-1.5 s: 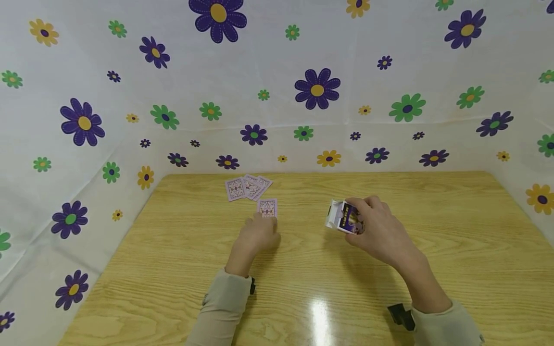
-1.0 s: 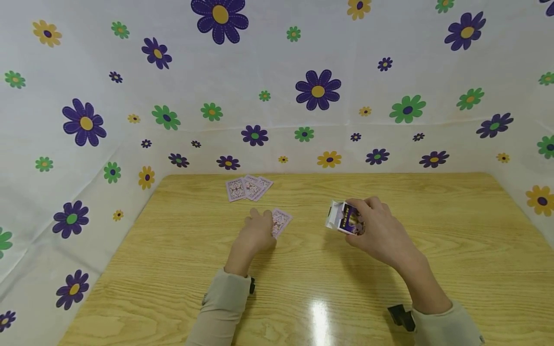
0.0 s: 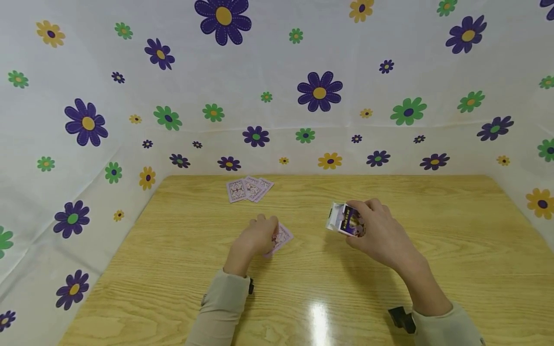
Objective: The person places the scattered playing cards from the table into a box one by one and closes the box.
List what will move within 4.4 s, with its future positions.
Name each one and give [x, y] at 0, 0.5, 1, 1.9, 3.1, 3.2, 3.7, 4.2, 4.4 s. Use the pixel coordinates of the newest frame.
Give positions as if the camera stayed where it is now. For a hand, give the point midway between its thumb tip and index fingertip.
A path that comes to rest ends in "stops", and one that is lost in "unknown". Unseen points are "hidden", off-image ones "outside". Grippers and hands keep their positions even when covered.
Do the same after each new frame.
pink-backed playing card: [278, 238] [277, 243] [277, 230] [305, 209] [315, 219] [317, 217] [327, 210] [331, 211] [333, 211]
left hand: [265, 238] [264, 241] [266, 227] [292, 198] [302, 204] [301, 200] [304, 202] [314, 209] [317, 212]

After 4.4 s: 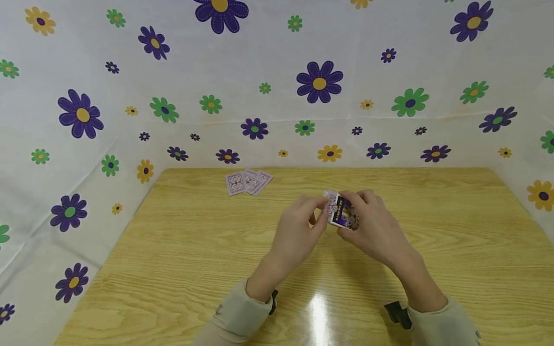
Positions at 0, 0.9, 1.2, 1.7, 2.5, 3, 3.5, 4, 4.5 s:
pink-backed playing card: [235, 184] [235, 184] [235, 184] [235, 184] [241, 186] [236, 192] [242, 203] [252, 218] [262, 231]
left hand: [317, 206] [324, 215] [318, 209] [256, 179] [234, 194] [227, 197] [234, 211] [239, 219] [250, 230]

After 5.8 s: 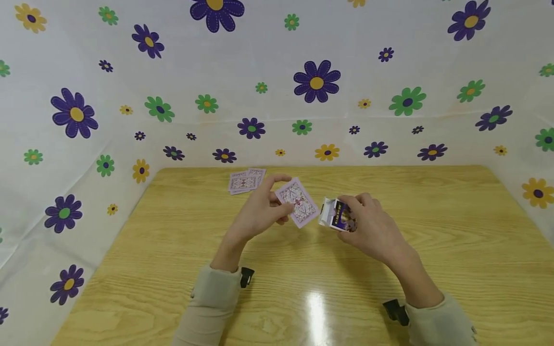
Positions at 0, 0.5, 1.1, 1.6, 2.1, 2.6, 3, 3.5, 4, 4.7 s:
pink-backed playing card: [298, 203] [309, 203] [313, 203] [324, 207] [332, 209] hidden hidden hidden hidden hidden
left hand: [282, 193] [287, 194] [290, 198] [303, 208] [318, 219] [320, 218] [302, 203] [263, 179] [253, 174] [239, 187]

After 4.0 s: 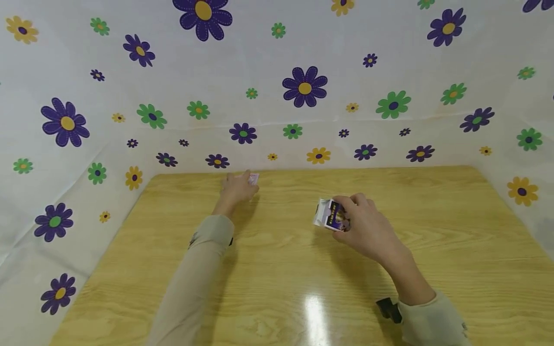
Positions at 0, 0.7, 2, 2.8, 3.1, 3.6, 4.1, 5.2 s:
purple playing card box: [336, 215] [336, 214] [335, 217] [335, 218] [335, 217] [334, 217] [324, 193] [328, 208]
pink-backed playing card: [235, 186] [237, 187] [247, 203] [276, 229] [284, 224] [296, 192] [285, 184] [296, 200]
left hand: [246, 179] [232, 192] [236, 210] [259, 222] [269, 212] [274, 196] [271, 176] [280, 188]

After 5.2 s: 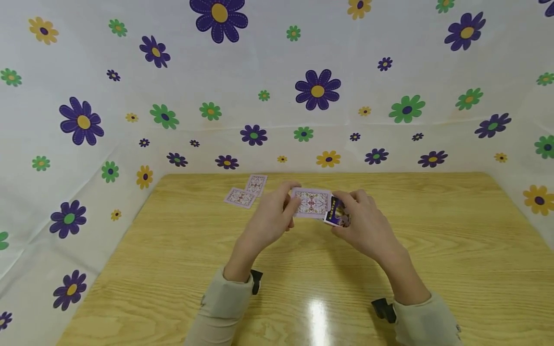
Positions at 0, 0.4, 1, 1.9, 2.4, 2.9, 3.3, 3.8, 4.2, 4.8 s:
pink-backed playing card: [311, 203] [311, 204] [311, 204] [321, 205] [330, 204] hidden hidden hidden hidden hidden
left hand: [291, 190] [291, 191] [292, 193] [304, 197] [319, 209] [325, 218] [323, 213] [264, 191] [240, 194] [230, 203]

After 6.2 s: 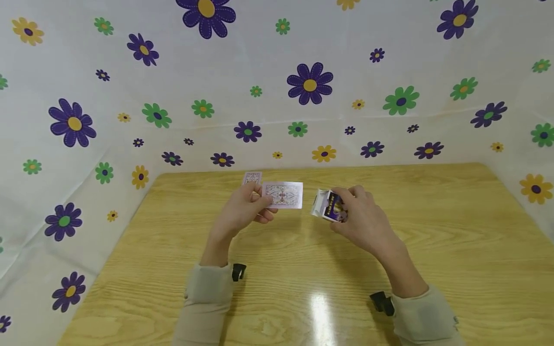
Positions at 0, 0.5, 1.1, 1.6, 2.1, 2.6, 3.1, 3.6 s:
pink-backed playing card: [282, 195] [305, 193] [306, 194] [308, 197] [311, 199] [314, 199] [316, 199] [318, 200]
left hand: [262, 197] [284, 193] [286, 194] [288, 190] [292, 190] [298, 193] [301, 194] [305, 197]

